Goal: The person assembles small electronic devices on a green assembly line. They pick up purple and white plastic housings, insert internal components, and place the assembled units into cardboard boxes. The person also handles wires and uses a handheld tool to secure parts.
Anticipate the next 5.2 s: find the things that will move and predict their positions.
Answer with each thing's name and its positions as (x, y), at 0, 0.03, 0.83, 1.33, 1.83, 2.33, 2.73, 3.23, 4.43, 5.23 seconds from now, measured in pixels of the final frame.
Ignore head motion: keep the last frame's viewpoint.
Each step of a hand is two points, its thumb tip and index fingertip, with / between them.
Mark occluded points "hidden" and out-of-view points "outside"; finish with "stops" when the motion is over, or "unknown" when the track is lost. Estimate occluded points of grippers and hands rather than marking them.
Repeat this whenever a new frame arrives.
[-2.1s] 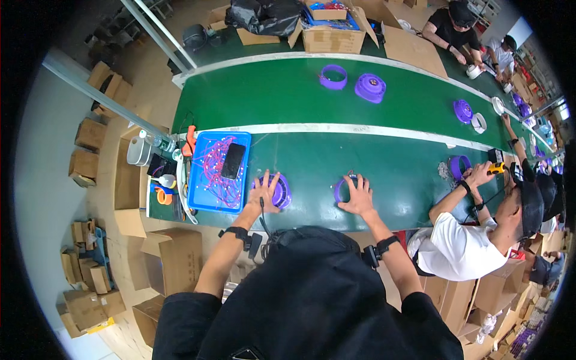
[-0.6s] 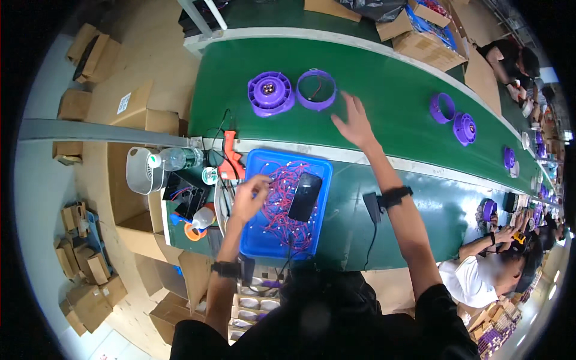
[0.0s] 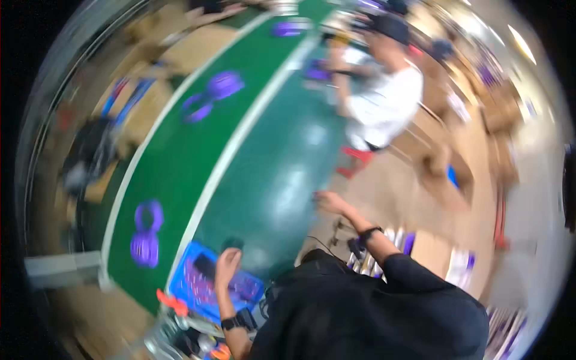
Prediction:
white plastic motor housing: hidden hidden (437, 327) (427, 328) (424, 329) (407, 296) (331, 230) (253, 240) stops
white plastic ring: hidden hidden (440, 329) (431, 330) (429, 331) (421, 296) (346, 213) (255, 225) (274, 191) (273, 193)
left hand: (242, 250)/(241, 252) (244, 250)/(243, 250) (276, 221)/(271, 220) (238, 229)/(234, 229) (209, 258)/(208, 258) (250, 273)/(248, 274) (257, 269)/(257, 265) (250, 262)/(249, 255) (271, 247)/(240, 221) (270, 247)/(238, 222)
right hand: (325, 208)/(322, 202) (325, 207)/(322, 202) (412, 312)/(410, 311) (423, 332)/(426, 332) (419, 330)/(423, 332) (401, 303)/(402, 302) (334, 234)/(339, 228) (267, 243)/(266, 233) (287, 202)/(257, 189) (285, 204)/(257, 191)

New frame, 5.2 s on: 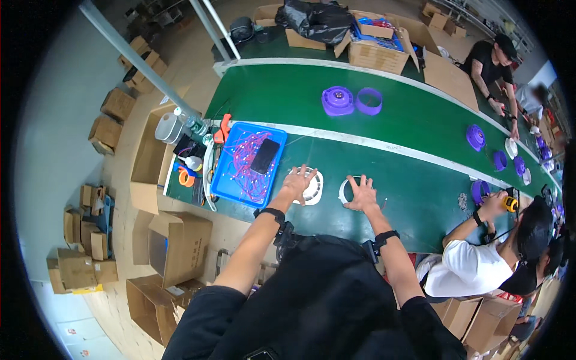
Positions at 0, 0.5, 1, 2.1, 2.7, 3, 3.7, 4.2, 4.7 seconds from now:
white plastic motor housing: (306, 185) (309, 182) (295, 124) (265, 89) stops
white plastic ring: (354, 191) (357, 186) (358, 177) (313, 139) (306, 119) (298, 86) (309, 81) (284, 60) (295, 93)
left hand: (302, 205)/(316, 169) (308, 202)/(315, 165) (289, 144)/(297, 107) (306, 146)/(313, 133) (296, 114)/(293, 111) (288, 120)/(289, 121) (306, 94)/(306, 79) (282, 79)/(281, 76) (263, 119)/(267, 115)
right hand: (347, 207)/(349, 177) (348, 198)/(353, 168) (350, 194)/(356, 165) (309, 159)/(323, 131) (339, 191)/(353, 180) (349, 226)/(361, 208) (335, 220)/(354, 202) (333, 223)/(356, 204) (332, 220)/(351, 198)

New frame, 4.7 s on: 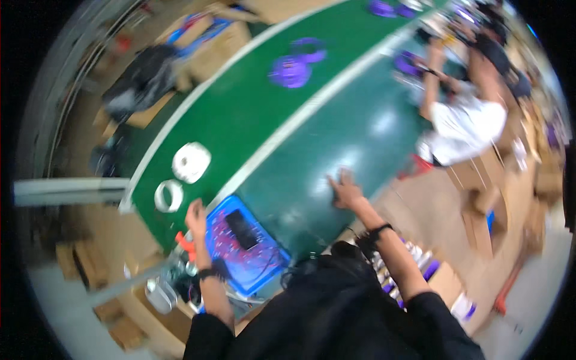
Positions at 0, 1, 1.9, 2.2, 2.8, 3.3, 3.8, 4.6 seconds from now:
purple plastic motor housing: hidden (434, 339) (429, 338) (439, 334) (371, 205) (327, 170) stops
purple plastic ring: hidden (437, 342) (433, 341) (444, 339) (382, 200) (330, 168) (341, 171) (341, 171)
white plastic motor housing: hidden (451, 323) (451, 323) (451, 323) (451, 323) (451, 323) (451, 323) (440, 327)
left hand: (202, 206)/(201, 200) (298, 221)/(297, 220) (321, 236)/(318, 231) (306, 229)/(303, 227) (315, 215)/(315, 226) (310, 212)/(307, 226) (298, 203)/(295, 214) (298, 221)/(294, 223)
right hand: (337, 204)/(330, 175) (425, 332)/(427, 332) (425, 337)/(428, 342) (433, 333)/(435, 337) (382, 222)/(386, 220) (342, 195)/(337, 182) (433, 291)/(433, 290) (441, 325)/(442, 327)

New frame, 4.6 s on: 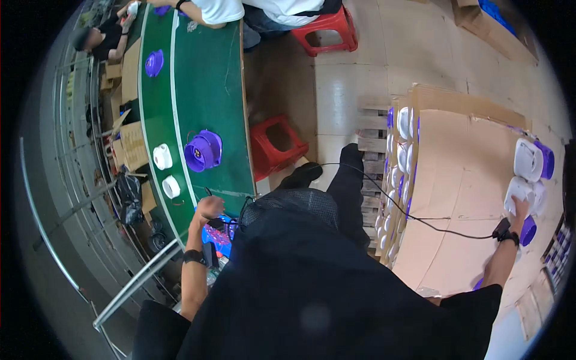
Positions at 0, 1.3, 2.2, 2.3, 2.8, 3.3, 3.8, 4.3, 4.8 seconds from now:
purple plastic motor housing: (206, 149) (204, 192) (196, 197) stops
purple plastic ring: (197, 155) (197, 198) (192, 201) (192, 201) (192, 201) (192, 201) (192, 201) (192, 201) (210, 202)
white plastic motor housing: (517, 197) (215, 149) (199, 154) (199, 154) (199, 154) (197, 157) (197, 156) (201, 162) (201, 162)
white plastic ring: (525, 199) (210, 147) (196, 159) stops
white plastic motor housing: (527, 159) (527, 159) (527, 159) (527, 159) (527, 157) (515, 154) (404, 105) (209, 114) (197, 124)
white plastic ring: (534, 161) (534, 161) (534, 161) (534, 161) (533, 157) (522, 155) (424, 96) (201, 108) (200, 125)
left hand: (220, 202)/(225, 203) (215, 193)/(209, 197) (248, 200)/(247, 201) (249, 197)/(247, 199) (230, 200)/(232, 197) (210, 170)/(206, 164) (207, 169)/(200, 164) (224, 200)/(223, 196) (217, 205)/(213, 210)
right hand: (517, 192)/(523, 193) (232, 155)/(233, 157) (489, 137)/(489, 134) (516, 155)/(519, 153) (523, 164)/(525, 166) (510, 162)/(516, 164) (420, 137)/(421, 129) (222, 116)/(217, 113) (206, 118)/(201, 118)

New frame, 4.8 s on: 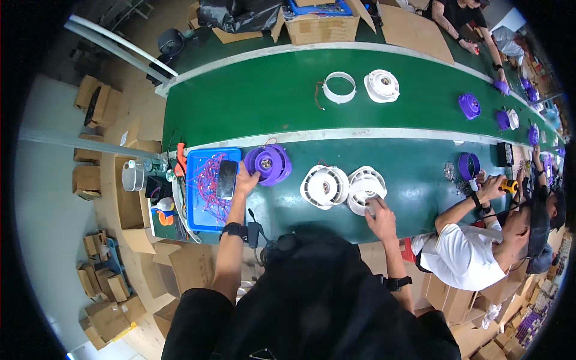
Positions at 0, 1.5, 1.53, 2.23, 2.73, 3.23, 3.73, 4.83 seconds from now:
purple plastic motor housing: (272, 165) (219, 83) stops
purple plastic ring: (262, 164) (199, 110) (200, 111) (228, 87) (216, 121) (234, 108) stops
white plastic motor housing: (322, 186) (322, 186) (322, 186) (322, 186) (322, 186) (322, 186) (330, 187) (296, 166)
white plastic ring: (329, 186) (329, 186) (329, 186) (329, 186) (329, 186) (329, 186) (328, 184) (291, 171)
white plastic ring: (365, 197) (367, 208) (368, 208) (367, 210) (367, 210) (366, 212) (364, 205) (391, 196)
left hand: (257, 169)/(249, 159) (202, 121)/(206, 119) (201, 122)/(204, 119) (221, 101)/(221, 89) (215, 127)/(207, 129) (259, 116)/(257, 110) (324, 177)/(324, 160) (281, 166)/(286, 159)
right hand: (371, 212)/(372, 202) (386, 204)/(385, 200) (386, 204)/(385, 200) (392, 204)/(390, 204) (390, 207)/(388, 206) (380, 209)/(386, 204) (378, 208)/(383, 193) (401, 200)/(412, 197)

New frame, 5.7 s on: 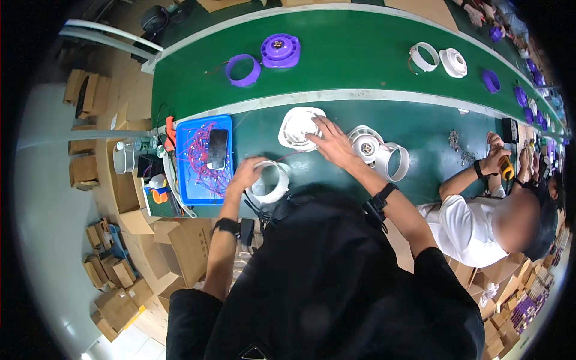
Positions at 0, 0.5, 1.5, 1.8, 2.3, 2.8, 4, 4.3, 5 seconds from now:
white plastic motor housing: (301, 129) (297, 135) (298, 137) (299, 123) (312, 121) (302, 138) (311, 143) (309, 143) (300, 156)
white plastic ring: (267, 182) (250, 172) (250, 172) (250, 172) (254, 183) (272, 136) (314, 143) (313, 142) (298, 156)
white plastic ring: (392, 162) (392, 162) (392, 162) (392, 162) (392, 162) (392, 162) (384, 154) stops
left hand: (262, 168)/(267, 160) (286, 154)/(276, 141) (284, 141)/(281, 130) (274, 155)/(263, 136) (260, 178)/(257, 162) (261, 143)/(256, 132) (291, 143)/(287, 125) (290, 142)/(284, 124) (283, 152)/(277, 143)
right hand: (321, 147)/(310, 135) (312, 154)/(302, 141) (310, 163)/(303, 150) (303, 149)/(301, 134) (330, 120)/(323, 121) (325, 165)/(328, 167) (371, 160)/(393, 138) stops

